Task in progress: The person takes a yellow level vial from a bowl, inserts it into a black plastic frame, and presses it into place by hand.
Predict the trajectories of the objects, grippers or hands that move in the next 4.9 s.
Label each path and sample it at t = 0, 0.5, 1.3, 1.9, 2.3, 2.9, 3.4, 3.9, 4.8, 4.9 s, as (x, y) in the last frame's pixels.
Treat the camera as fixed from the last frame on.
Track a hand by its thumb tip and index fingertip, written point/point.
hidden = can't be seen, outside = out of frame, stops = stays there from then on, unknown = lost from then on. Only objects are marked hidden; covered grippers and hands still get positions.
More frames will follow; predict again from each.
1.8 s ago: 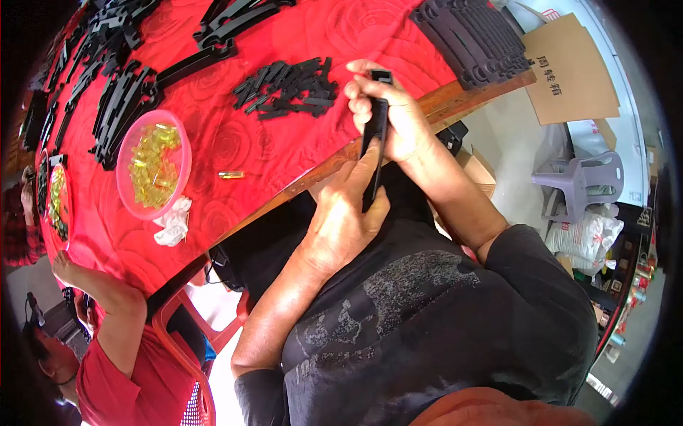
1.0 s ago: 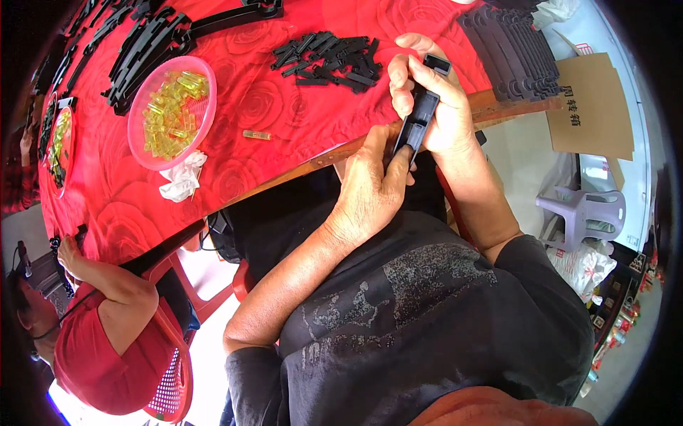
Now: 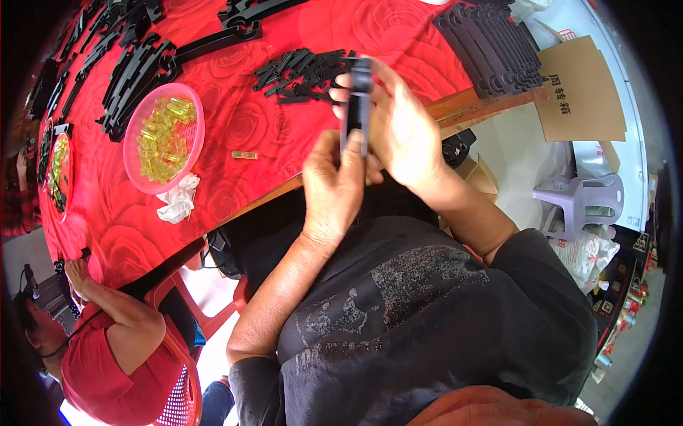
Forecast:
black plastic level frame: (356, 112) (327, 105) (554, 45) (537, 41) (526, 39) hidden hidden hidden hidden hidden
black plastic level frame: outside outside outside outside outside outside outside (278, 1) (306, 76) (308, 78)
left hand: (361, 134)/(364, 147) (340, 132)/(340, 124) (356, 152)/(350, 142) (346, 156)/(344, 150) (338, 157)/(338, 150) (303, 134)/(302, 128) (309, 137)/(307, 128) (310, 136)/(307, 129) (283, 134)/(281, 127) (275, 133)/(274, 125)
right hand: (401, 83)/(367, 60) (348, 169)/(341, 128) (550, 52)/(560, 61) (524, 43)/(524, 51) (534, 43)/(534, 55) outside outside outside (331, 75)/(321, 77) (333, 78)/(324, 78)

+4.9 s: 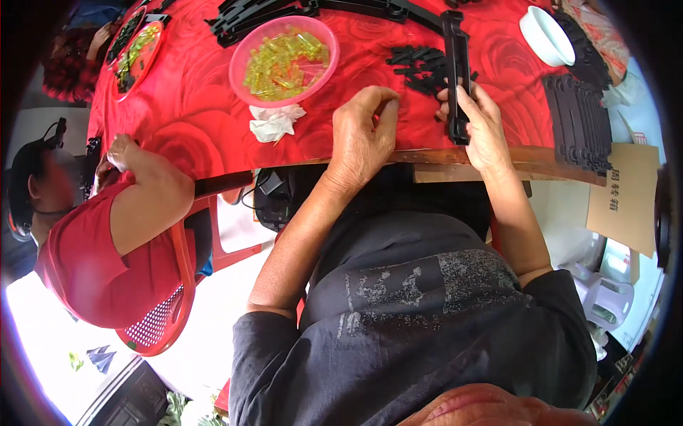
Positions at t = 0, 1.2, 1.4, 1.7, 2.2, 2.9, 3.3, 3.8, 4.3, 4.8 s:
black plastic level frame: (457, 78) (429, 95) (429, 96) (429, 97) (431, 97) (438, 93) (440, 90) (425, 105) (414, 116) (412, 114)
yellow level vial: hidden hidden hidden hidden hidden hidden hidden (411, 95) (423, 123) (415, 127)
left hand: (394, 108)/(395, 101) (307, 55)/(296, 40) (301, 62)/(306, 49) (299, 51)/(310, 38) (304, 69)/(310, 45) (287, 63)/(291, 56) (291, 51)/(295, 44) (398, 89)/(396, 84) (412, 116)/(409, 112) (408, 119)/(409, 113)
right hand: (457, 87)/(447, 83) (429, 107)/(424, 96) (429, 107)/(424, 95) (430, 107)/(424, 95) (429, 109)/(426, 94) (431, 110)/(427, 89) (433, 107)/(430, 83) (421, 121)/(423, 108) (414, 134)/(416, 123) (416, 133)/(419, 120)

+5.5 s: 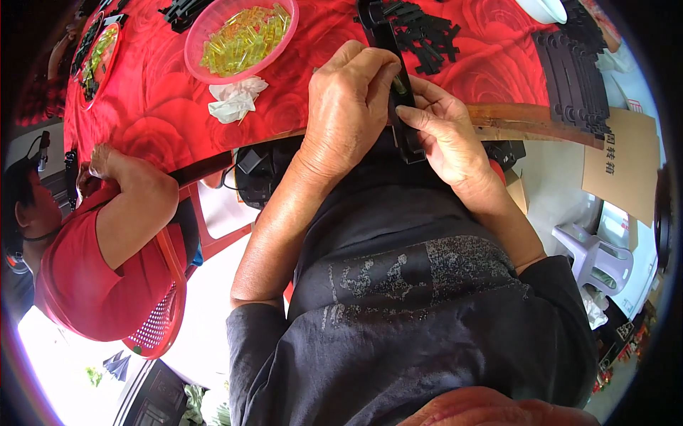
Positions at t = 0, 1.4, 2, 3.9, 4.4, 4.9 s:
black plastic level frame: (395, 81) (401, 63) (401, 66) (434, 105) (438, 107) (442, 101)
yellow level vial: (398, 84) (404, 60) hidden hidden (436, 122) (437, 124)
left hand: (391, 71)/(390, 65) (393, 78)/(382, 44) (416, 94)/(403, 54) (426, 120)/(424, 128) (426, 133)/(423, 127) (433, 116)/(427, 118)
right hand: (403, 112)/(394, 79) (400, 101)/(402, 72) (404, 108)/(406, 79) (455, 82)/(429, 79) (457, 81)/(436, 79) (461, 80)/(443, 82)

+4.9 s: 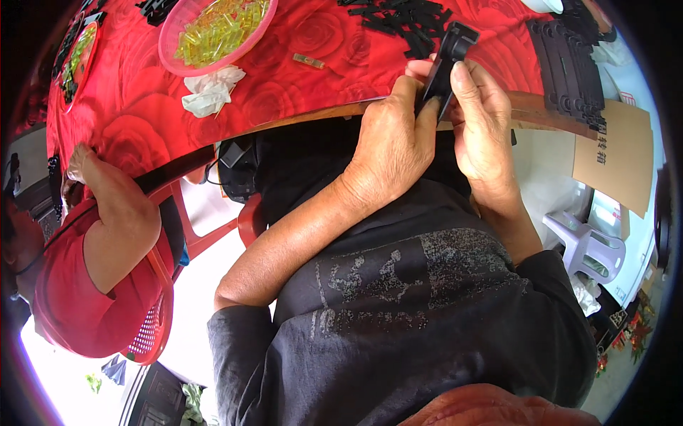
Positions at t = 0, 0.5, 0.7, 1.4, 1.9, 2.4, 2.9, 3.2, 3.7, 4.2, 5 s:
black plastic level frame: (438, 87) (431, 93) (434, 97) (445, 94) (448, 93) (448, 91) (455, 93) (452, 92) (470, 86) stops
yellow level vial: (431, 111) (431, 114) (431, 115) (440, 110) (442, 108) (444, 107) (445, 106) (446, 106) (468, 94) stops
left hand: (427, 103)/(420, 105) (425, 107)/(421, 107) (424, 122)/(420, 118) (428, 116)/(421, 111) (434, 119)/(425, 112) (430, 118)/(422, 119) (440, 109)/(427, 119) (438, 115)/(428, 111) (453, 153)/(469, 101) (453, 153)/(468, 93) (456, 149)/(463, 116)
right hand: (460, 65)/(439, 66) (450, 69)/(433, 79) (456, 68)/(433, 72) (468, 74)/(443, 75) (477, 74)/(446, 71) (473, 71)/(450, 71) (480, 78)/(455, 75) (481, 68)/(457, 71) (505, 60)/(477, 58) (493, 62)/(470, 60) (511, 62)/(460, 45)

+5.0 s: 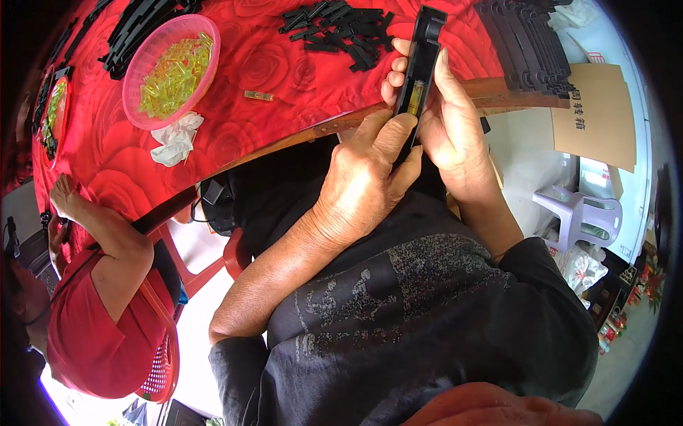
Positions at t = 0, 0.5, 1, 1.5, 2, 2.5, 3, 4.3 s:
black plastic level frame: (415, 89) (422, 87) (418, 87) (425, 85) (421, 87) (419, 91) (421, 90) (409, 106)
yellow level vial: (415, 98) (422, 98) (423, 98) (424, 99) (422, 95) (422, 98) (421, 102) (410, 114)
left hand: (412, 153)/(411, 119) (410, 156)/(417, 110) (407, 155)/(415, 96) (416, 156)/(416, 121) (410, 155)/(418, 103) (405, 157)/(417, 100) (410, 155)/(411, 124) (401, 126)/(386, 133)
right hand: (452, 52)/(398, 47) (463, 59)/(403, 44) (455, 59)/(403, 56) (471, 52)/(411, 49) (461, 53)/(404, 53) (460, 57)/(408, 66) (461, 57)/(418, 63) (442, 69)/(387, 79)

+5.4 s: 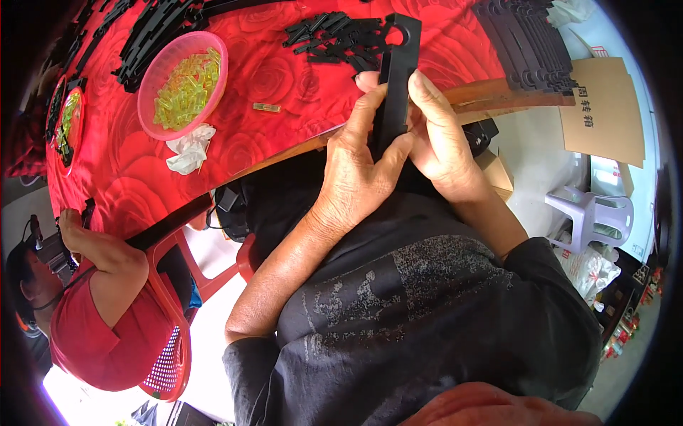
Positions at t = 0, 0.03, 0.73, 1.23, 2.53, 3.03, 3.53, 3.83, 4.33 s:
black plastic level frame: (394, 96) (393, 96) (397, 108) (398, 97) (398, 97) (378, 86) (381, 104) (408, 86) (415, 66)
yellow level vial: hidden hidden (398, 112) (394, 104) (394, 101) (368, 90) (382, 101) (413, 79) (419, 61)
left hand: (402, 133)/(383, 86) (403, 134)/(384, 87) (403, 134)/(396, 123) (403, 135)/(378, 106) (397, 138)/(381, 102) (376, 118)/(370, 99) (355, 105)/(389, 122) (343, 111)/(347, 111) (309, 75)/(309, 69)
right hand: (424, 67)/(386, 65) (423, 68)/(384, 66) (422, 77)/(389, 77) (411, 76)/(404, 82) (415, 80)/(412, 94) (416, 73)/(401, 80) (407, 81)/(368, 83) (436, 66)/(398, 58) (440, 51)/(407, 47)

